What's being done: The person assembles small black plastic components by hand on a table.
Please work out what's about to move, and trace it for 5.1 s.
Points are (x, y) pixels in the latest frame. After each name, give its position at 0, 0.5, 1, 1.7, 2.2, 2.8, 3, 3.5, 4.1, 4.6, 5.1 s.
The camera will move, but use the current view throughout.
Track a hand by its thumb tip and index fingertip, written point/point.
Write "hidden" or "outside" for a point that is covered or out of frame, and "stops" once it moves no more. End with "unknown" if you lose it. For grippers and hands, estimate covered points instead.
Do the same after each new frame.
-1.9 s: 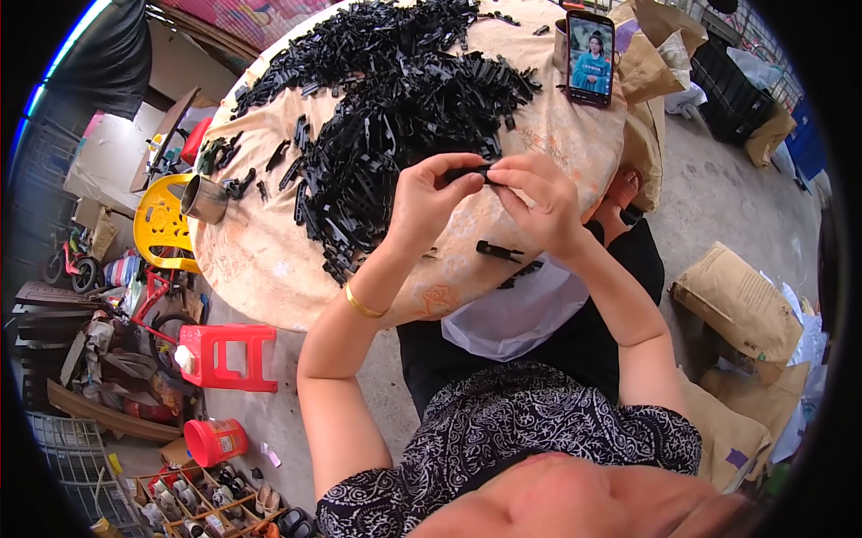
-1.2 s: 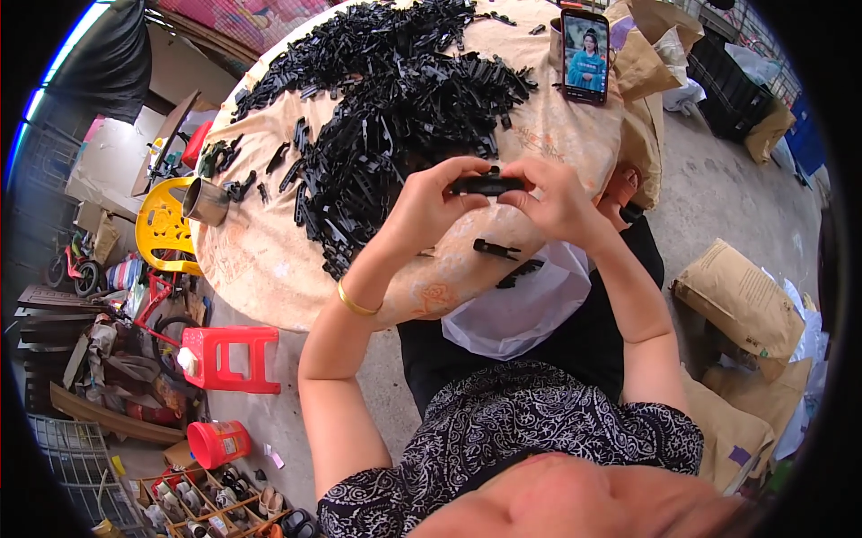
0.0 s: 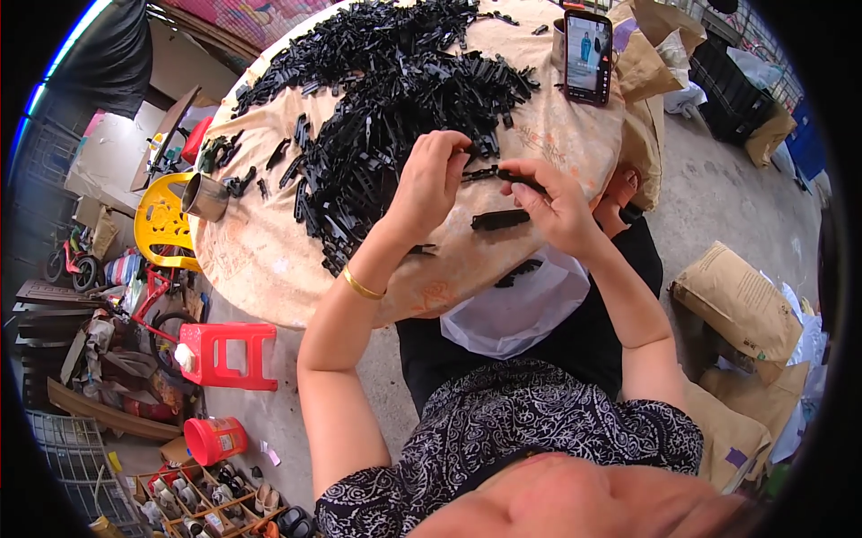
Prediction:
black plastic clip: (519, 180) (483, 173) (491, 178) (499, 209) (507, 226) stops
black plastic clip: hidden hidden hidden hidden (468, 167) (470, 170) (469, 177) (457, 164) (475, 170) (497, 218) (494, 215)
left hand: (461, 156)/(465, 146) (464, 159)/(483, 164) (474, 191)/(484, 160) (490, 212)/(486, 199) (473, 170)/(470, 155) (450, 174)/(457, 167) (460, 166)/(474, 172) (462, 170)/(461, 158) (469, 181)/(469, 159) (497, 212)/(494, 201) (445, 166)/(457, 126)
right hand: (515, 185)/(506, 168) (493, 179)/(486, 164) (493, 203)/(496, 167) (498, 156)/(498, 142) (497, 164)/(490, 160) (499, 156)/(488, 115) (478, 152)/(476, 124) (484, 155)/(468, 126) (486, 183)/(483, 157) (491, 150)/(483, 132) (503, 127)/(507, 105)

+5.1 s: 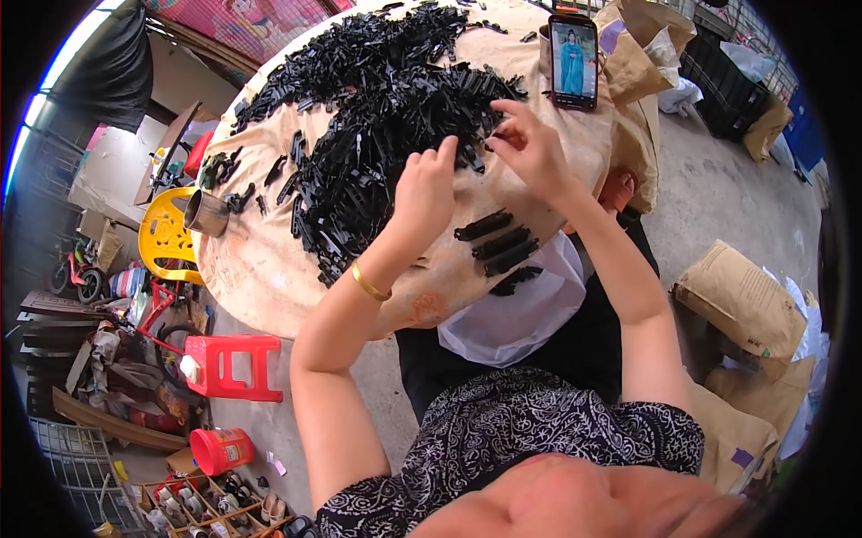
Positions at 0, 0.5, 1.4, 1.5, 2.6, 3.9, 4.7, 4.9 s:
black plastic clip: hidden (463, 171) (472, 189) (478, 206) (409, 221) hidden hidden hidden
black plastic clip: hidden hidden hidden hidden (376, 166) (452, 180) (454, 184) (467, 226)
left hand: (437, 179)/(447, 139) (457, 178)/(454, 159) (468, 193)/(467, 170) (447, 181)/(444, 165) (397, 165)/(389, 150) (451, 192)/(449, 168) (454, 196)/(448, 165) (415, 212)/(407, 194)
right hand: (493, 138)/(495, 116) (477, 179)/(474, 165) (484, 201)/(487, 183) (488, 215)/(491, 198) (456, 184)/(457, 172) (472, 192)/(470, 169) (474, 193)/(471, 174) (486, 220)/(480, 205)

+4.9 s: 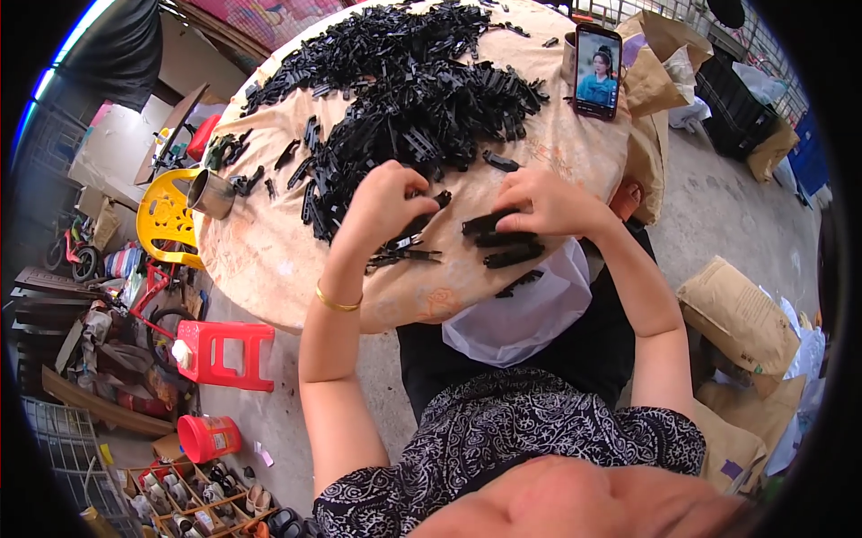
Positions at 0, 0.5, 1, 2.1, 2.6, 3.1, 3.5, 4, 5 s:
black plastic clip: hidden (434, 169) (448, 167) (476, 173) (501, 217) stops
black plastic clip: hidden hidden hidden hidden hidden (458, 152) (455, 159) (470, 160) (481, 220)
left hand: (430, 206)/(422, 187) (426, 162)/(422, 153) (437, 163)/(446, 159) (473, 187)/(471, 164) (505, 180)/(506, 165) (463, 170)/(452, 150) (457, 165)/(451, 146) (461, 174)/(462, 148) (422, 163)/(434, 142)
right hand: (501, 218)/(495, 203) (460, 149)/(462, 134) (480, 124)/(481, 113) (487, 183)/(488, 164) (496, 128)/(505, 114) (486, 140)/(481, 133) (476, 172)/(468, 150) (479, 174)/(477, 155) (444, 136)/(444, 115)

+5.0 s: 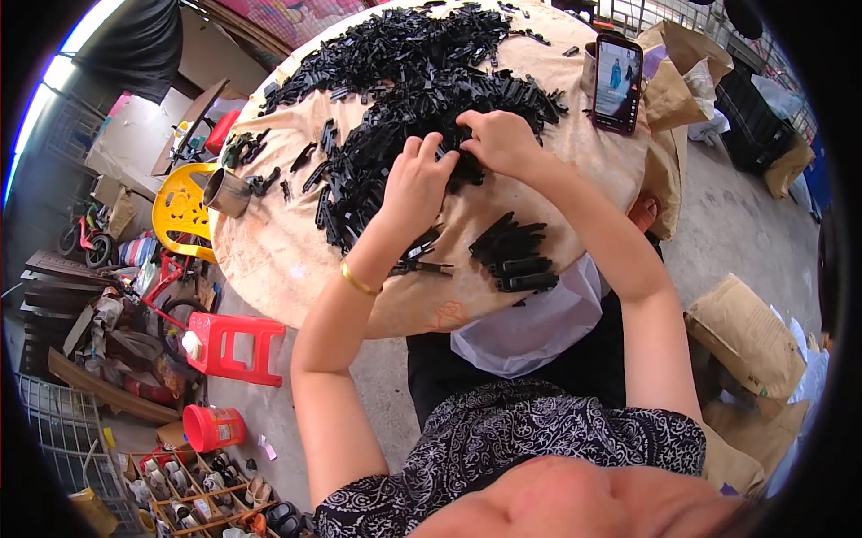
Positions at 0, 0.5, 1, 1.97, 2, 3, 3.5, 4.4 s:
black plastic clip: hidden (435, 147) (453, 157) (455, 187) (467, 193) (483, 225) stops
black plastic clip: hidden hidden hidden hidden hidden hidden (460, 135) (432, 154)
left hand: (437, 173)/(451, 153) (421, 151)/(420, 143) (435, 164)/(441, 152) (453, 221)/(433, 157) (457, 241)/(432, 157) (449, 191)/(452, 183) (414, 159)/(410, 149) (437, 165)/(434, 157)
right hand: (462, 146)/(462, 124) (465, 131)/(457, 119) (459, 171)/(441, 157) (479, 192)/(473, 182) (487, 200)/(482, 190) (491, 91)/(491, 76) (465, 140)/(454, 133) (455, 166)/(445, 146)

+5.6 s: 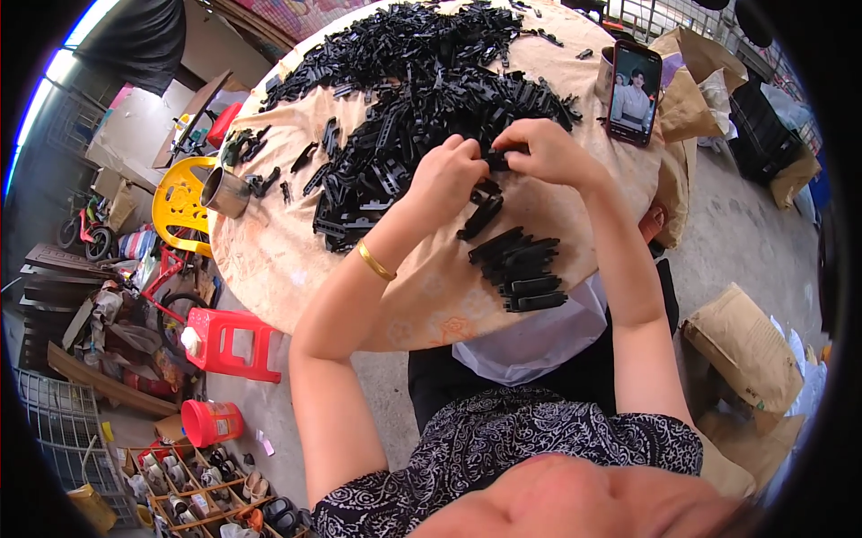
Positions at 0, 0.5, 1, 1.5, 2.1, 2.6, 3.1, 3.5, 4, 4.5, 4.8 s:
black plastic clip: (493, 160) (447, 175) (463, 163) (456, 181) (472, 240) (472, 240) (472, 240) (472, 240) (472, 240) hidden hidden
black plastic clip: hidden hidden hidden hidden hidden (412, 117) (448, 153) (454, 164) (453, 168) (483, 234) (478, 233)
left hand: (471, 179)/(482, 171) (441, 151)/(450, 151) (455, 173)/(455, 158) (459, 195)/(459, 173) (419, 143)/(396, 142) (419, 133)/(409, 123) (450, 162)/(439, 143) (447, 178)/(437, 153) (450, 180)/(442, 159) (485, 245)/(481, 232) (439, 142)/(428, 122)
right hand: (510, 158)/(496, 141) (471, 176)/(460, 164) (473, 175)/(465, 147) (473, 189)/(473, 177) (484, 170)/(466, 142) (474, 139)/(471, 127) (466, 164)/(466, 148) (463, 182)/(457, 150) (466, 185)/(460, 153) (477, 148)/(485, 132) (470, 141)/(473, 118)

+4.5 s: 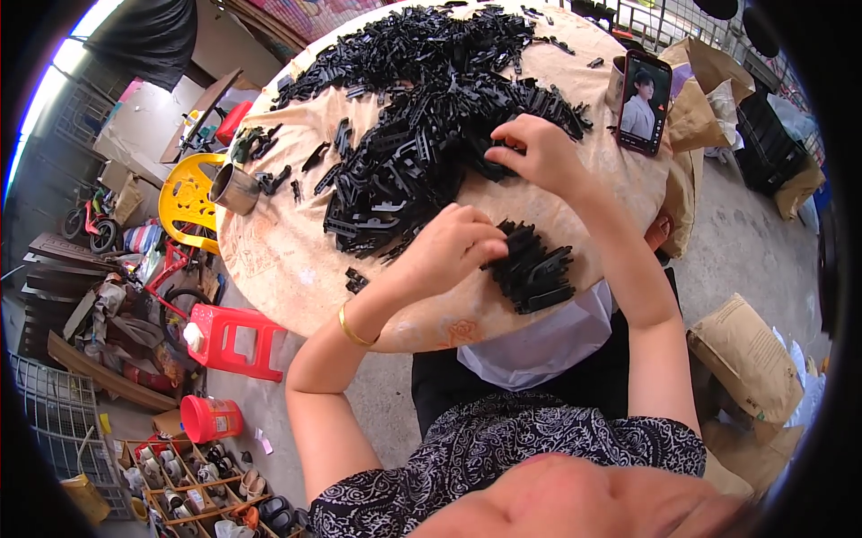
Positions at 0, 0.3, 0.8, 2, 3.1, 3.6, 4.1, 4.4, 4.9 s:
black plastic clip: hidden hidden (449, 142) (478, 165) (510, 223) stops
left hand: (497, 249)/(494, 236) (454, 146)/(443, 126) (458, 154)/(451, 139) (464, 174)/(466, 152) (474, 176)/(494, 161) (450, 150)/(440, 133) (431, 145)/(432, 138) (427, 145)/(444, 145) (450, 167)/(443, 144)
right hand: (492, 153)/(499, 137) (484, 146)/(488, 123) (507, 135)/(494, 117) (484, 176)/(481, 155) (513, 103)/(508, 89) (478, 116)/(487, 108) (477, 157)/(472, 146) (465, 146)/(459, 132) (461, 167)/(464, 131)

